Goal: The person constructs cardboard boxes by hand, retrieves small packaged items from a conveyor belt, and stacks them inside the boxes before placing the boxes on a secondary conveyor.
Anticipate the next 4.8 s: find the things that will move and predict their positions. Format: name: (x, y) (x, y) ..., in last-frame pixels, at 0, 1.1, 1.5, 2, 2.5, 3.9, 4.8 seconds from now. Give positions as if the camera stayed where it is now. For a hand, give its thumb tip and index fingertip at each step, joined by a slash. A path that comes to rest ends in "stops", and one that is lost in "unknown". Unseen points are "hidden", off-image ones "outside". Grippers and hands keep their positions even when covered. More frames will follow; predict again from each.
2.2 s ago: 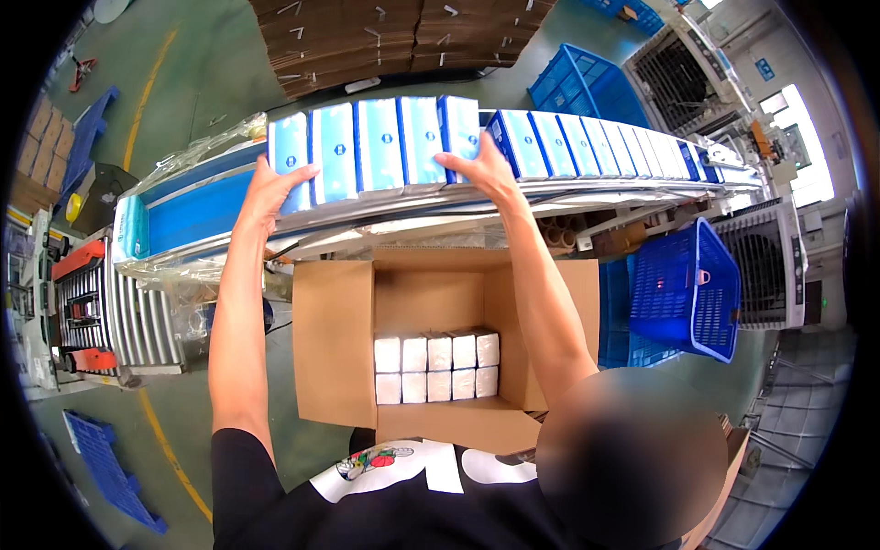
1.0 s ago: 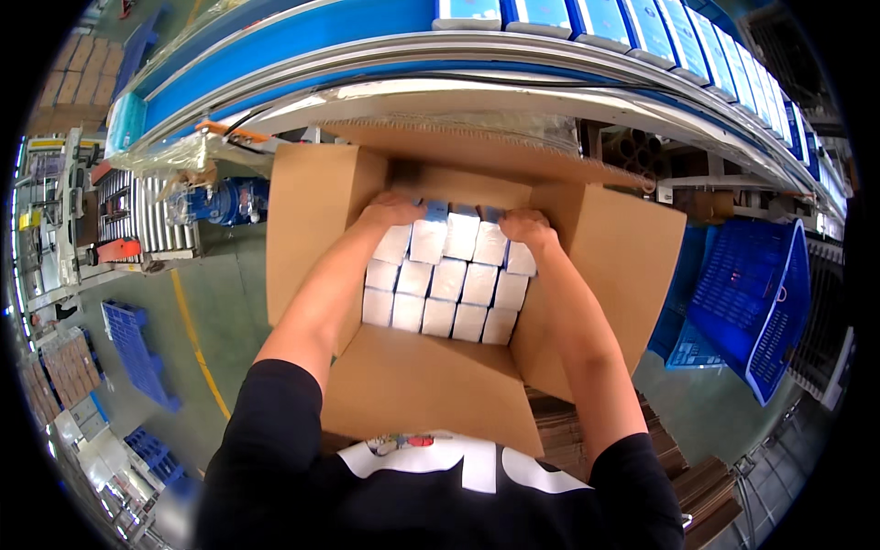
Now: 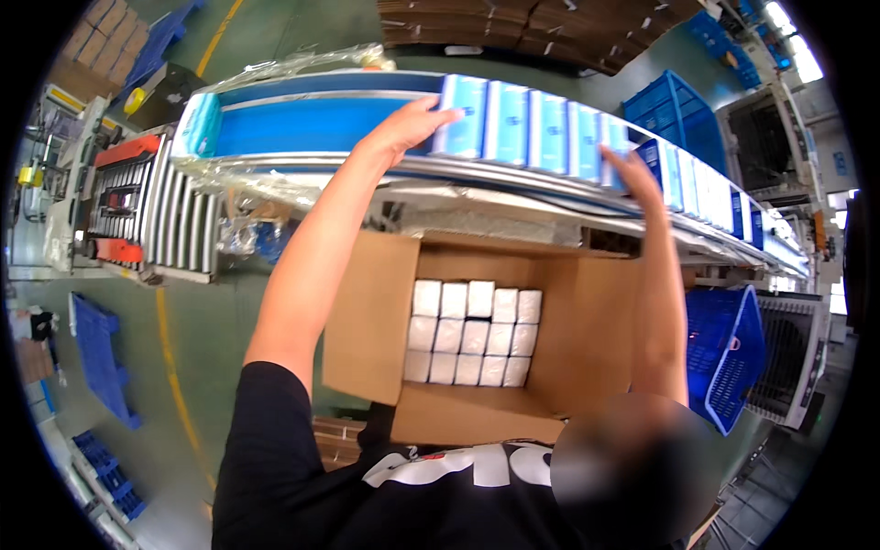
row of five blue-and-white tissue packs: (543, 132) (505, 296) (488, 276) (495, 267) stops
row of five blue-and-white tissue packs: (701, 190) (701, 190) (701, 190) (701, 190) (701, 190) (529, 341) (493, 383)
row of five blue-and-white tissue packs: hidden (744, 225) (744, 225) (744, 225) (744, 225) (744, 225) (704, 198)
left hand: (455, 114)/(449, 111) (447, 305)/(417, 261) (454, 304)/(454, 255) (459, 301)/(462, 277) (484, 295)/(487, 271) (471, 364)/(425, 293) (461, 379)/(445, 355)
right hand: (601, 148)/(612, 158) (542, 317)/(574, 286) (495, 303)/(500, 264) (485, 305)/(493, 276) (660, 198)/(650, 200) (586, 369)/(634, 315) (736, 211)/(740, 216)

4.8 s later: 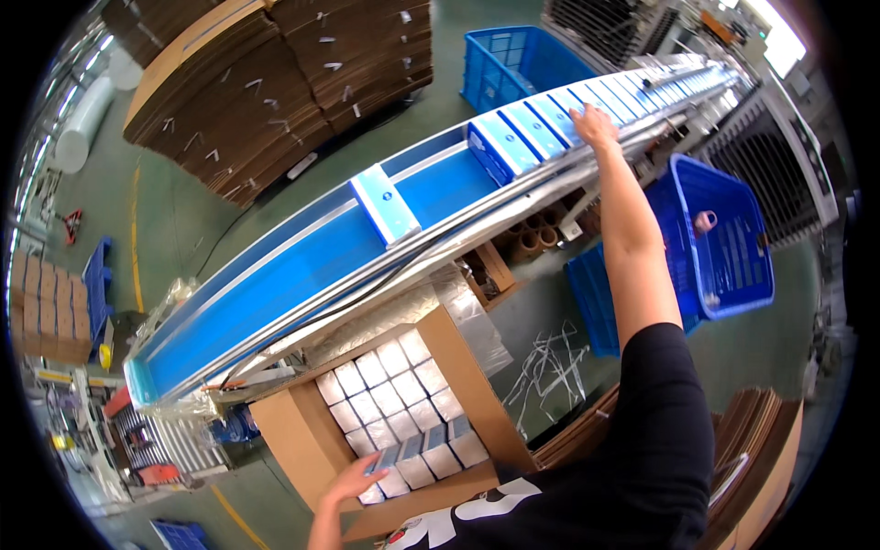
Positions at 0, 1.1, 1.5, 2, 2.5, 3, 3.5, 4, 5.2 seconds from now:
row of five blue-and-white tissue packs: (525, 135) (274, 310) (339, 419) (415, 428) (407, 425) (415, 426) (400, 436) stops
row of five blue-and-white tissue packs: (626, 96) (626, 96) (626, 96) (626, 96) (626, 96) (541, 128) (361, 213) (229, 265) (367, 408)
left hand: (388, 472)/(378, 455) (262, 390)/(200, 365) (317, 470)/(268, 442) (371, 429)/(361, 427) (367, 431)/(360, 426) (395, 432)/(380, 413) (306, 268)/(295, 257) (215, 316)/(192, 284) (327, 407)/(322, 404)
right hand: (570, 111)/(585, 108) (375, 316)/(409, 225) (412, 437)/(450, 379) (454, 404)/(462, 399) (532, 225)/(512, 219) (570, 110)/(586, 106) (409, 194)/(445, 170) (307, 264)/(356, 191) (374, 371)/(383, 364)

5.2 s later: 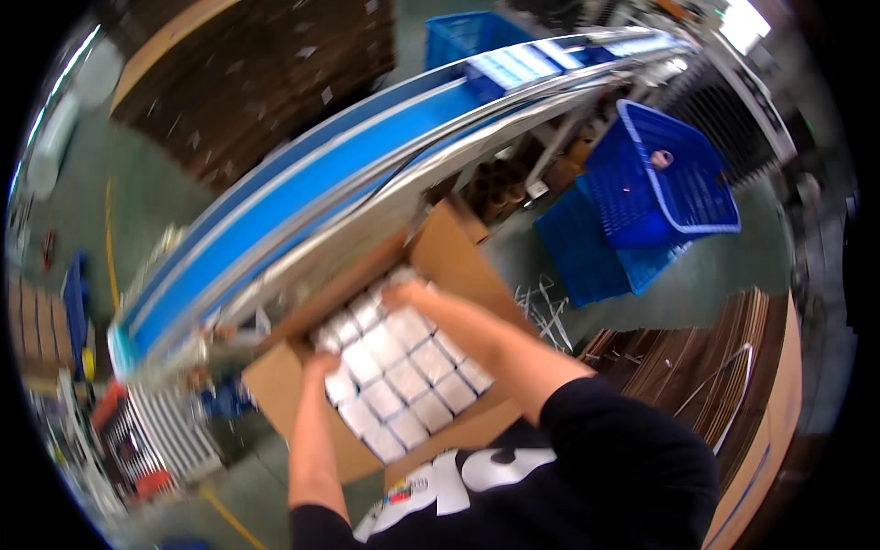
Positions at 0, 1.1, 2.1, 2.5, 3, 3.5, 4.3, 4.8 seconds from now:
brown cardboard box: (396, 360) (396, 360) (396, 360) (429, 317) (433, 323) stops
row of five blue-and-white tissue packs: (378, 346) (398, 341) (409, 326) (407, 304) (415, 304) stops
row of five blue-and-white tissue packs: (523, 66) (513, 91) (477, 100) (477, 100) (477, 100) (463, 101) (473, 110) (394, 274)
left hand: (333, 361)/(327, 360) (376, 365)/(351, 341) (406, 338)/(389, 310) (381, 316)/(353, 297) (376, 309)/(356, 302) (389, 138)/(370, 155) (407, 216)/(315, 220) (369, 317)/(332, 313)
right hand: (385, 307)/(393, 304) (556, 96)/(568, 85) (538, 323)/(546, 326) (529, 250)/(535, 253) (592, 88)/(598, 79) (509, 117)/(513, 86) (519, 161)/(548, 105) (452, 266)/(439, 221)

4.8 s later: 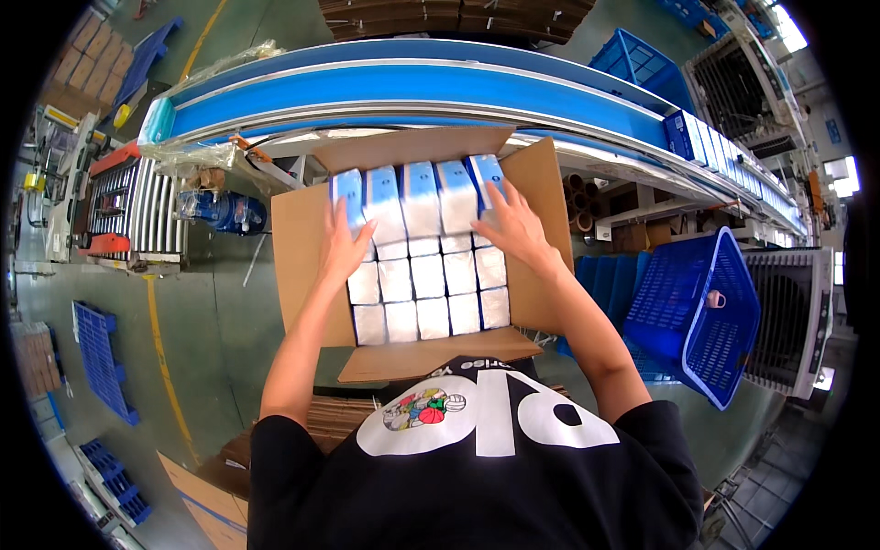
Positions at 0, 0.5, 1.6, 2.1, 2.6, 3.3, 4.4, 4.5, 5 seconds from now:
brown cardboard box: (424, 261) (424, 261) (425, 256) (398, 260) (401, 258) (441, 269) (215, 337) (210, 339) (147, 259)
left hand: (372, 221)/(341, 197) (389, 189)/(377, 172) (392, 285)/(380, 230) (306, 272)/(290, 259) (334, 245)/(321, 234) (366, 281)/(350, 280) (170, 397)/(182, 392) (165, 397)/(177, 392) (98, 289)/(107, 297)
right hand: (476, 224)/(493, 177) (464, 196)/(461, 169) (570, 192)/(577, 167) (447, 233)/(444, 178) (465, 231)/(491, 205) (507, 281)/(516, 263) (215, 257)/(226, 263) (208, 256)/(219, 263) (162, 192)/(167, 202)

